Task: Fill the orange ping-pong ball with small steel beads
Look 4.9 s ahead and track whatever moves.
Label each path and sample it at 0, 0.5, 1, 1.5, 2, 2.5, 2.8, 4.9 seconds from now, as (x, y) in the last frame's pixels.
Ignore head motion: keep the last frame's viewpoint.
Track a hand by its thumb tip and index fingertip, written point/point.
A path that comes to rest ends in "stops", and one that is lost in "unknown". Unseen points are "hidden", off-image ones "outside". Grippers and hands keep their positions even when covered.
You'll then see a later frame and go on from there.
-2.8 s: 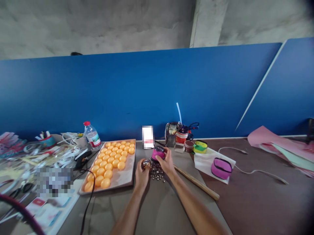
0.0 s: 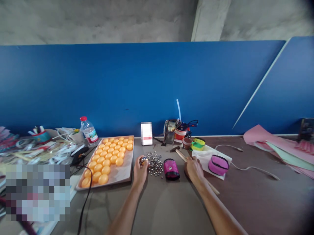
magenta fabric pouch with black trim: (171, 169) (170, 169) (179, 159) (174, 158) (179, 152) stops
right hand: (188, 161)/(185, 159) (172, 176)/(168, 158) (177, 160)/(184, 150) (174, 165)/(176, 151) (156, 162)/(156, 151) (159, 155)/(164, 149) (159, 152)/(163, 147) unknown

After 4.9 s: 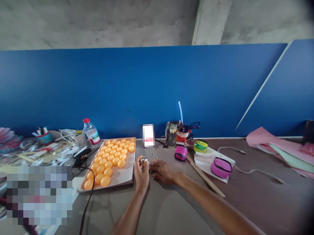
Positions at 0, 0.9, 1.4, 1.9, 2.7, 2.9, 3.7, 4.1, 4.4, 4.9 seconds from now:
orange ping-pong ball with steel beads attached: (144, 162) (149, 163) (154, 164) (153, 163) (154, 163) (154, 164) (154, 164) (155, 165) (155, 165) (152, 163)
left hand: (146, 161)/(142, 156) (153, 163)/(149, 159) (157, 165)/(153, 159) (155, 163)/(151, 158) (156, 165)/(152, 159) (156, 166)/(152, 159) (157, 166)/(153, 160) (156, 166)/(154, 160) (157, 168)/(155, 161) (154, 163)/(150, 159)

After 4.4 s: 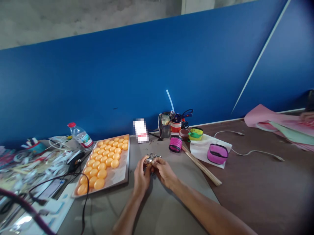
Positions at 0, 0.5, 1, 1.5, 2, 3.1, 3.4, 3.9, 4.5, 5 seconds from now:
orange ping-pong ball with steel beads attached: (148, 161) (144, 159) (141, 161) (138, 162) (141, 163) (139, 163) (140, 162) (138, 164) stops
wooden-handled hammer: (199, 163) (199, 163) (199, 163) (199, 163) (200, 164) (163, 176) (162, 180) (162, 184) (161, 185) (163, 184)
left hand: (150, 164)/(147, 157) (145, 160)/(143, 156) (141, 159)/(140, 157) (137, 159)/(137, 156) (138, 158)/(143, 157) (137, 157)/(142, 157) (137, 156)/(141, 157) (132, 158)/(140, 160) (130, 156)/(137, 160) (130, 156)/(139, 161)
right hand: (151, 162)/(154, 163) (155, 156)/(156, 157) (162, 155)/(159, 155) (169, 151)/(167, 146) (194, 162)/(194, 158) (154, 170)/(156, 167) (155, 169)/(153, 168) (153, 174)/(152, 174) (150, 180)/(152, 181) (152, 178)/(152, 178)

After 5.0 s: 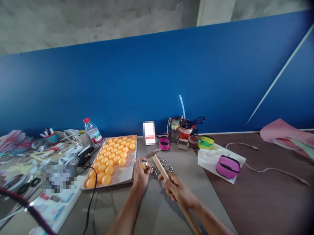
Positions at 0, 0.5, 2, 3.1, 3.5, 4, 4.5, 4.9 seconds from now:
wooden-handled hammer: (172, 189) (171, 191) (169, 189) (172, 187) (169, 188) (170, 188) (168, 191) (181, 179)
right hand: (160, 181)/(160, 181) (160, 180)/(160, 182) (160, 179)/(160, 183) (161, 177)/(161, 181) (159, 179)/(160, 184) (161, 177)/(160, 181) (159, 178)/(160, 183) (173, 163)/(172, 170)

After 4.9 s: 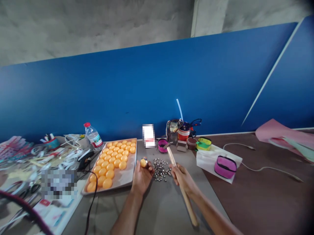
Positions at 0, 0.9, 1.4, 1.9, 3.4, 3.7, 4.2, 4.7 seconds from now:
orange ping-pong ball with steel beads attached: (144, 163) (150, 165) (154, 167) (158, 167) (161, 170) stops
left hand: (141, 159)/(146, 159) (149, 163)/(150, 161) (154, 164)/(155, 163) (158, 169)/(156, 162) (164, 173)/(163, 166) stops
right hand: (171, 165)/(172, 172) (181, 168)/(178, 163) (175, 171)/(172, 174) (172, 166)/(172, 167) (167, 172)/(167, 174) (167, 172)/(167, 174) (167, 172)/(169, 174) (167, 172)/(169, 174)

